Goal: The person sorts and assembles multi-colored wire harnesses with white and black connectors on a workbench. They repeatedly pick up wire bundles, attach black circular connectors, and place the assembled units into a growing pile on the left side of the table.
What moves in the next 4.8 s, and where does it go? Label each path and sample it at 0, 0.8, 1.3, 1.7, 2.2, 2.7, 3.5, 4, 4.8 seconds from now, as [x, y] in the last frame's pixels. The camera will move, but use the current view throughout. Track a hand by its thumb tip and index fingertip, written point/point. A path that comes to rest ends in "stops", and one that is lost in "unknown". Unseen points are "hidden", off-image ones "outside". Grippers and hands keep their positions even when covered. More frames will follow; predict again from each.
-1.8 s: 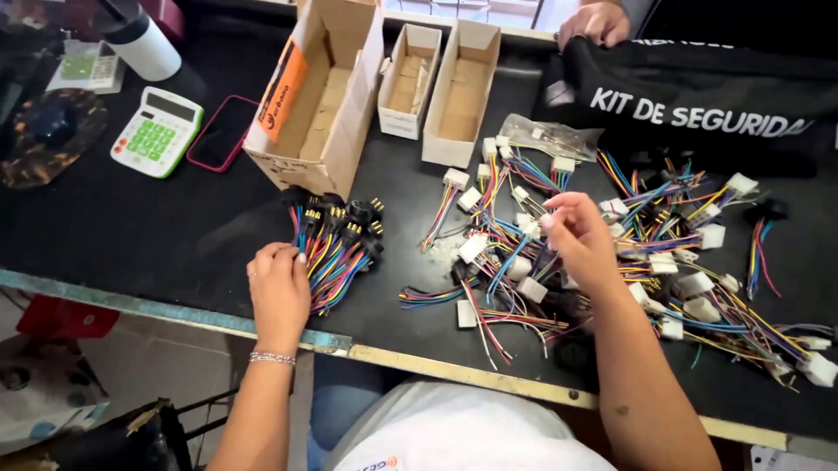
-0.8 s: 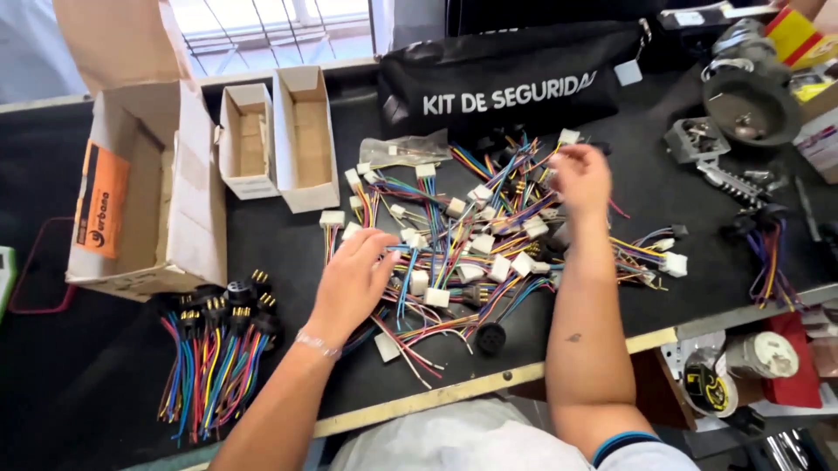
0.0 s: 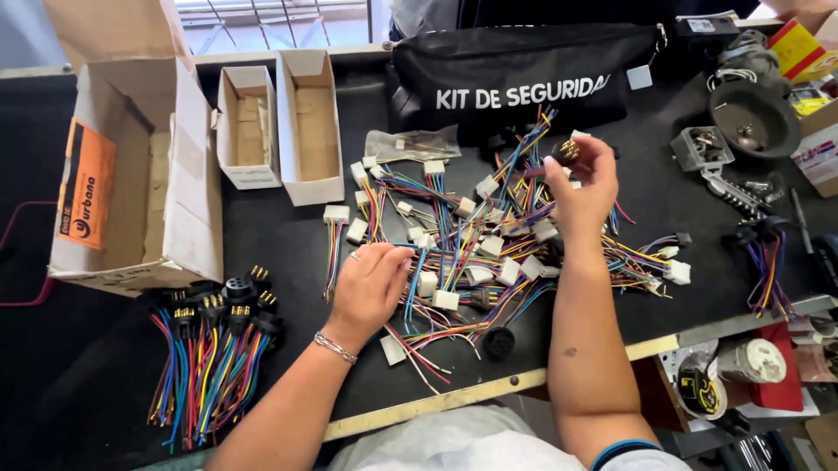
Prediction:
wire harness with black round brass-pin plug: [550, 162] [427, 276] [432, 275] [452, 250] [362, 238] [178, 343] [157, 349] stops
wire harness with black round brass-pin plug: [364, 341] [364, 341] [364, 341] [364, 341] [364, 341] [364, 341] [364, 341] [361, 305] [399, 219]
left hand: [409, 263]/[413, 253] [419, 272]/[418, 250] [417, 271]/[417, 263] [413, 273]/[422, 260] [319, 275]/[325, 264] [180, 384]/[173, 376] [354, 342]/[349, 332] [347, 307]/[351, 302] [343, 218]/[355, 217]
right hand: [544, 161]/[575, 139] [416, 295]/[431, 264] [406, 307]/[402, 259] [427, 255]/[445, 244] [444, 246]/[460, 178] [459, 218]/[459, 202] [413, 301]/[411, 282] [416, 276]/[410, 262] [422, 258]/[433, 186]

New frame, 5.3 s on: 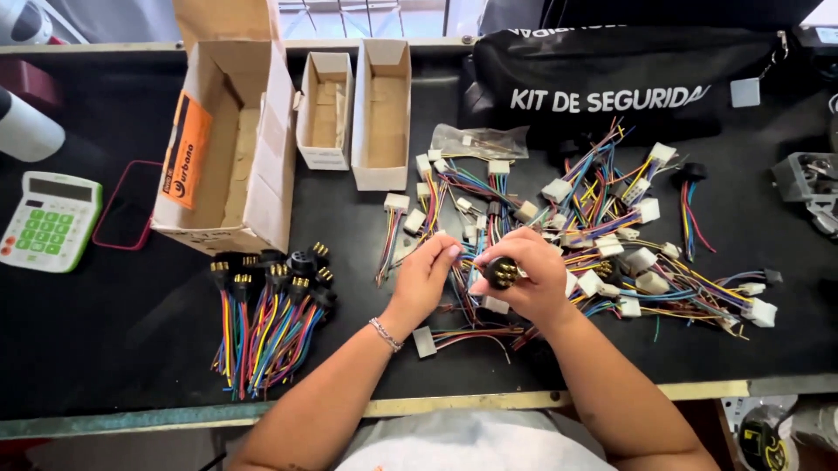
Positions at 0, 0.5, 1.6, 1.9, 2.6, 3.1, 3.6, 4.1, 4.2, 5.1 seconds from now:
wire harness with black round brass-pin plug: [492, 271] [491, 276] [241, 305] [243, 300] hidden hidden hidden hidden hidden hidden
wire harness with black round brass-pin plug: hidden hidden hidden hidden hidden [623, 284] [627, 244] [486, 251] [474, 259] [466, 263]
left hand: [457, 247]/[466, 250] [455, 249]/[463, 251] [248, 318]/[239, 313] [261, 313]/[240, 298] [340, 310]/[344, 298] [463, 291]/[470, 285] [443, 275]/[452, 266] [455, 287]/[450, 247] [462, 295]/[452, 250] [467, 292]/[471, 269]
right hand: [467, 291]/[481, 260] [468, 291]/[480, 266] [489, 284]/[478, 240] [454, 297]/[446, 280] [610, 289]/[621, 263] [610, 286]/[614, 265] [642, 253]/[652, 223] [480, 270]/[499, 233] [470, 279]/[481, 244] [465, 277]/[470, 248]

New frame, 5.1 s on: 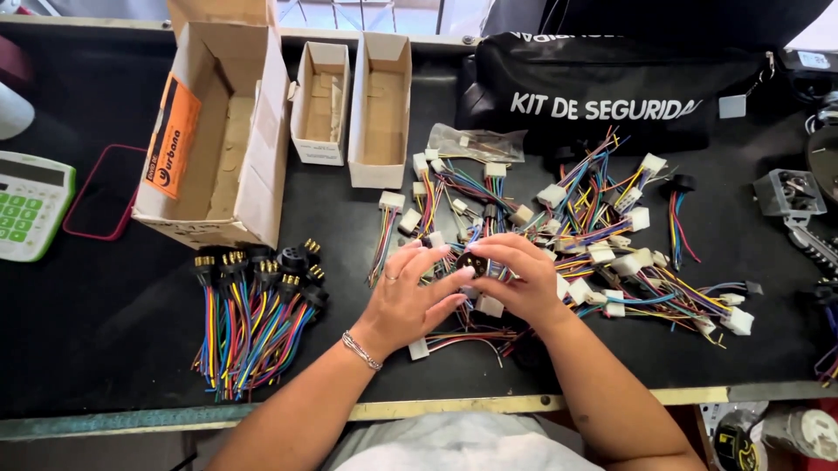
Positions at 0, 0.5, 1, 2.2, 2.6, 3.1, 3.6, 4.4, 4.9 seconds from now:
wire harness with black round brass-pin plug: [471, 264] [471, 269] [341, 294] [232, 307] stops
wire harness with black round brass-pin plug: [516, 312] [516, 312] [516, 312] [516, 312] [516, 312] [542, 293] [490, 299] [495, 300] [484, 305]
left hand: [466, 294]/[472, 270] [464, 294]/[469, 266] [347, 283]/[356, 280] [287, 309]/[237, 257] [328, 286]/[285, 250] [465, 281]/[469, 252] [490, 313]/[490, 279] [481, 324]/[484, 308] [489, 331]/[497, 325]
right hand: [465, 279]/[471, 250] [464, 287]/[468, 260] [509, 273]/[516, 241] [523, 336]/[521, 304] [524, 334]/[523, 304] [549, 307]/[537, 278] [483, 326]/[507, 290] [490, 328]/[521, 296] [485, 330]/[511, 298]

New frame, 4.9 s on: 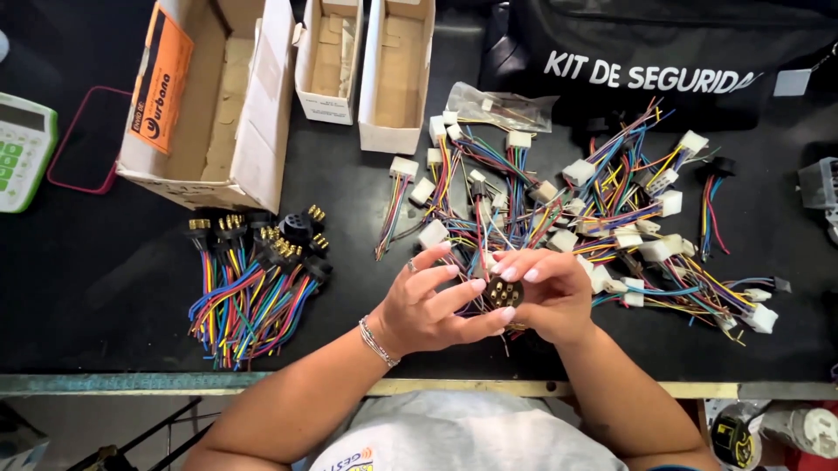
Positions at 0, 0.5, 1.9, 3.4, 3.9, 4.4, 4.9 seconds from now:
wire harness with black round brass-pin plug: [503, 292] [506, 289] [510, 330] [224, 257] [235, 267] stops
wire harness with black round socket: hidden hidden hidden hidden hidden [605, 188] [640, 179]
left hand: [507, 320]/[519, 317] [499, 330]/[511, 299] [501, 310]/[511, 271] [256, 265]/[211, 236] [345, 286]/[295, 240] [464, 234]/[456, 202] [470, 245]/[467, 220]
right hand: [500, 316]/[531, 285] [497, 315]/[532, 282] [511, 361]/[527, 323] [496, 286]/[497, 272] [658, 182]/[642, 191] [594, 197]/[601, 188] [651, 174]/[636, 170]

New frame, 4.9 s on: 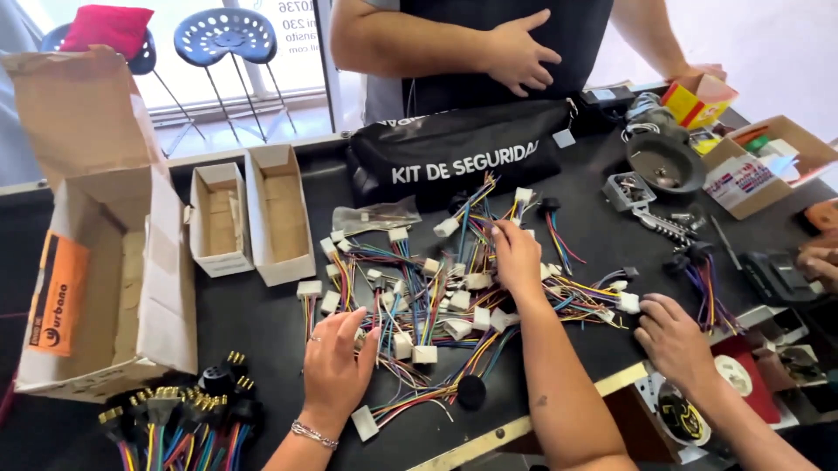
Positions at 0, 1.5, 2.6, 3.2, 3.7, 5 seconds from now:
wire harness with black round socket: [494, 235] [371, 373] [406, 357] [437, 326] [476, 277] [417, 351]
left hand: [376, 333]/[363, 313] [395, 368]/[384, 326] [403, 364]/[403, 348] [397, 352]/[393, 344] [392, 342]/[385, 316] [392, 371]/[374, 374]
right hand: [498, 230]/[490, 230] [403, 362]/[376, 331] [420, 392]/[389, 351] [460, 328]/[431, 306] [477, 299]/[476, 260] [440, 370]/[410, 340]

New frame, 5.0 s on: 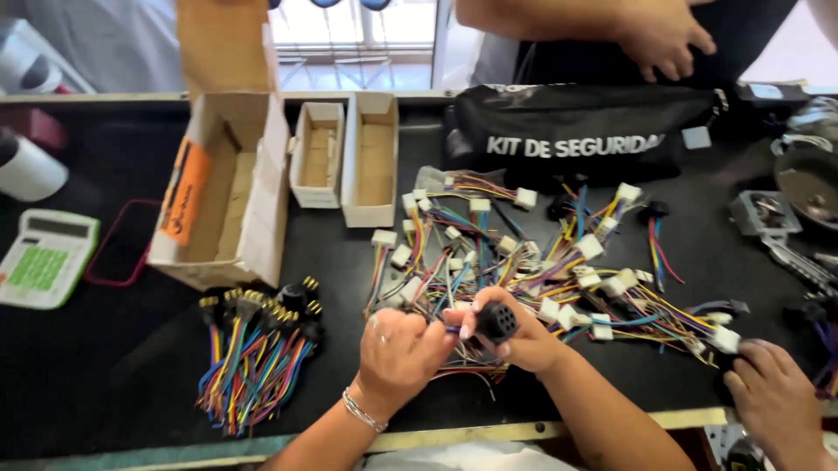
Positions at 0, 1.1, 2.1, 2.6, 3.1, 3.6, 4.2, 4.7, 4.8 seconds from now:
wire harness with black round socket: [482, 324] [214, 333] [211, 324] stops
wire harness with black round socket: [563, 224] [563, 224] [563, 224] [589, 190] [602, 232] [616, 225] [458, 299] [444, 325] [444, 326]
left hand: [453, 336]/[433, 334] [214, 355]/[203, 340] [461, 318]/[463, 308] [461, 322]/[463, 311] [461, 324]/[463, 313] [460, 321]/[463, 311] [460, 329]/[440, 279] [462, 340]/[443, 293] [464, 340]/[442, 296]
right hand: [500, 350]/[476, 311] [457, 343]/[441, 312] [575, 234]/[590, 238] [606, 206]/[601, 209] [583, 219]/[578, 225] [613, 216]/[595, 212] [478, 294]/[458, 288] [454, 317]/[434, 312] [453, 315]/[432, 313]

